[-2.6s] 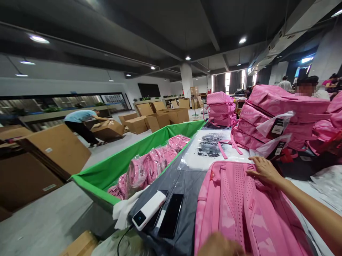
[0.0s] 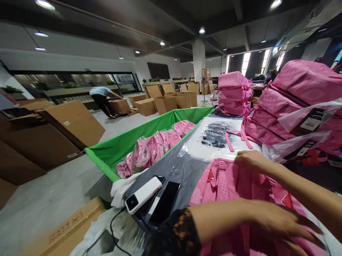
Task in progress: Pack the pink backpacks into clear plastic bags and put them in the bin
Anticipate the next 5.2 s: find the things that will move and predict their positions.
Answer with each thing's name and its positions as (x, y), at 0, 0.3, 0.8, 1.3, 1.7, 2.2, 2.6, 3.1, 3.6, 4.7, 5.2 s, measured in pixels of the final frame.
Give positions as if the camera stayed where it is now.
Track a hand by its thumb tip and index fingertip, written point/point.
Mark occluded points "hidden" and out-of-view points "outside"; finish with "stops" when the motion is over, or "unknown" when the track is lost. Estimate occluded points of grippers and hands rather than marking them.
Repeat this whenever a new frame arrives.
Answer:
pink backpack: (248, 210) (241, 221) (244, 255) (240, 231) (248, 234) (242, 217) (237, 211) (240, 242) (238, 236) (224, 225) (221, 198)
right hand: (239, 162)/(239, 165) (265, 186)/(263, 172) (259, 192)/(257, 191) (253, 178)/(253, 177) (256, 177)/(254, 173) (262, 173)/(260, 172) (211, 162)/(211, 159) (238, 213)/(234, 200) (241, 202)/(236, 190) unknown

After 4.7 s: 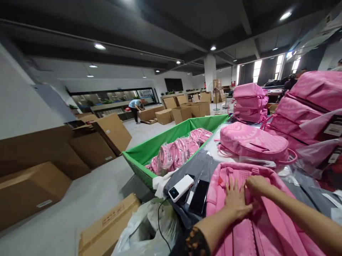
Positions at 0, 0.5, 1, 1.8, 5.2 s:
pink backpack: (254, 217) (247, 198) (243, 186) (253, 224) hidden
clear plastic bag: (213, 147) (219, 146) (224, 145) (241, 189) hidden

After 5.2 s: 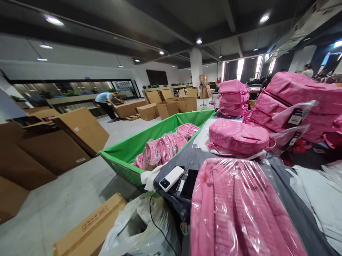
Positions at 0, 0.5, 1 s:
clear plastic bag: hidden (233, 190) (229, 197)

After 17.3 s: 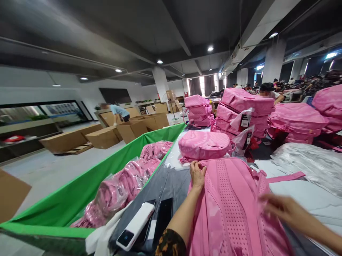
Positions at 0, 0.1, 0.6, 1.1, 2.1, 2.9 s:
pink backpack: (235, 210) (233, 207) (232, 199) (230, 208) (237, 237) (225, 210)
left hand: (205, 167)/(202, 164) (205, 167)/(201, 161) (254, 163)/(255, 161) unknown
right hand: (259, 186)/(261, 185) (259, 179)/(262, 183) (258, 155)/(259, 157) (226, 161)/(230, 160) (231, 180)/(229, 179) (227, 167)/(223, 163)

